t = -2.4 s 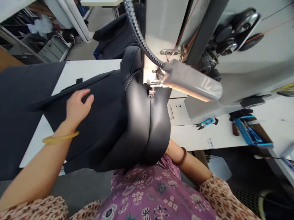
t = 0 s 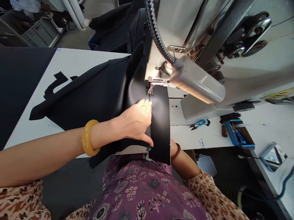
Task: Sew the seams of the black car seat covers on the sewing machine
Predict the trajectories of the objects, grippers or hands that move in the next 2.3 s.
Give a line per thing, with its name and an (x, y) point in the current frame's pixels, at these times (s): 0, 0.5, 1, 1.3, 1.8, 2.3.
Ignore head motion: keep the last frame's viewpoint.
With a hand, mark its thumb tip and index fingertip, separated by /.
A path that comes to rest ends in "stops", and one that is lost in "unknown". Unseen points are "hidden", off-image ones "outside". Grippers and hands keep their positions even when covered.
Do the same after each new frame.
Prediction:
black car seat cover: (113, 104) (112, 99) (110, 91) (107, 87) (106, 82) (103, 78)
left hand: (154, 145)/(148, 111) (143, 125)/(146, 115) (139, 114)/(145, 113) (134, 108)/(146, 110) (130, 98)/(145, 103) (135, 91)/(145, 95)

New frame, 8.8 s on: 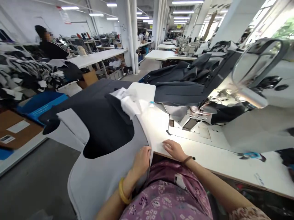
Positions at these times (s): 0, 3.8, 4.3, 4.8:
black car seat cover with grey lining: (106, 137) (136, 129) (149, 137) (151, 126)
left hand: (151, 152)/(155, 153) (159, 166)/(145, 177) (208, 174)/(202, 169) (203, 156)/(197, 158)

